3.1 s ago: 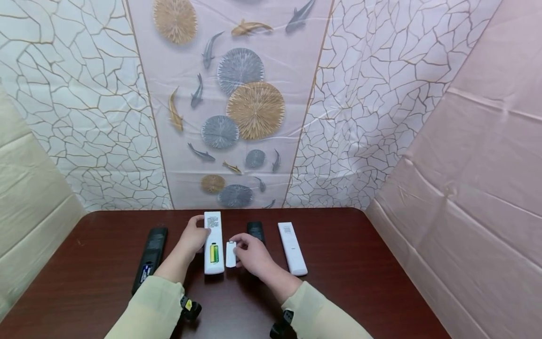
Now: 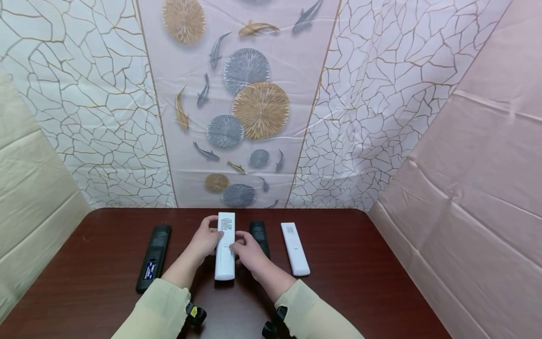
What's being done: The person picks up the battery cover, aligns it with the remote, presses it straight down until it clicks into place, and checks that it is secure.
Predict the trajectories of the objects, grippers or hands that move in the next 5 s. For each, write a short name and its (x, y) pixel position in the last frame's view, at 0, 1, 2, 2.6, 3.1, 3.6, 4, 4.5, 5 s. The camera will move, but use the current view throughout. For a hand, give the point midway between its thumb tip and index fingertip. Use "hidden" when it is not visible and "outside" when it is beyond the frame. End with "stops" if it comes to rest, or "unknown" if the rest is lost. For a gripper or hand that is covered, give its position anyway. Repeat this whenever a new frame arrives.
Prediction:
right hand: (239, 237) (239, 235) (233, 240) (236, 237) (239, 234) (238, 234) (237, 233) (243, 236) (251, 240)

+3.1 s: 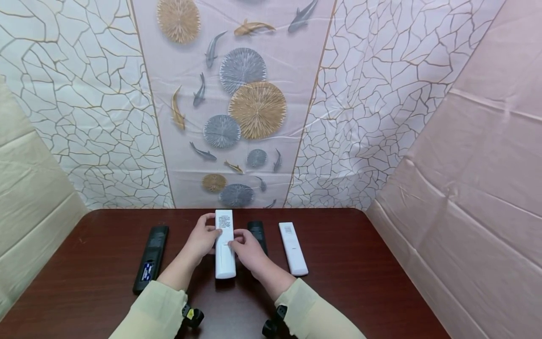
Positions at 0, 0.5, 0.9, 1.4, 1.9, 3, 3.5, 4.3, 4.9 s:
left hand: (224, 220) (223, 219) (223, 218) (223, 222) (226, 226) (224, 234) (221, 235) (211, 232) (185, 236)
right hand: (237, 235) (235, 235) (235, 233) (241, 236) (248, 240) (251, 241) (247, 241) (226, 245) (195, 251)

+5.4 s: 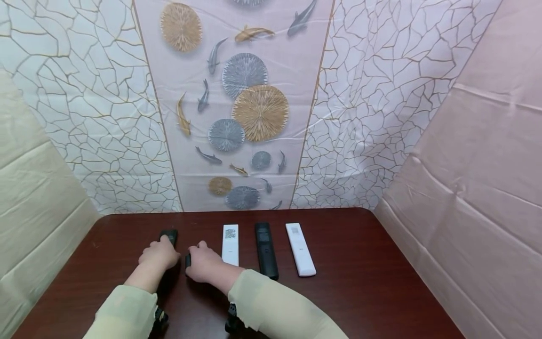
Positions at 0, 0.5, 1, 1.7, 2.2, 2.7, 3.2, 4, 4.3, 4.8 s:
black remote control: (165, 258) (168, 257) (168, 255) (168, 254) (165, 255) (170, 254) (173, 245) (178, 246) stops
black battery cover: (188, 263) (188, 264) (187, 263) (189, 264) (189, 263) (201, 252) (206, 249) (193, 256) stops
right hand: (194, 258) (195, 259) (195, 259) (196, 258) (197, 251) (209, 241) (214, 239) (203, 244) stops

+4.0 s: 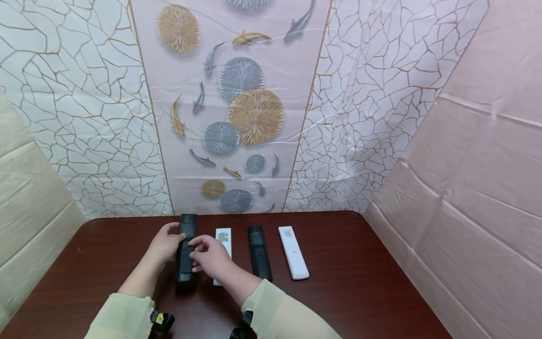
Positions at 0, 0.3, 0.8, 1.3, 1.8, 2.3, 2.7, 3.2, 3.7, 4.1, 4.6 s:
black battery cover: (186, 260) (188, 260) (189, 262) (189, 263) (191, 263) (190, 263) (189, 263) (189, 264) (190, 266) (189, 270) (189, 271)
left hand: (188, 227) (189, 226) (191, 226) (191, 227) (192, 227) (190, 226) (189, 225) (189, 227) (191, 230) (192, 237) (193, 240)
right hand: (196, 248) (196, 248) (198, 248) (199, 248) (204, 243) (202, 243) (202, 243) (202, 246) (208, 247) (227, 254) (245, 261)

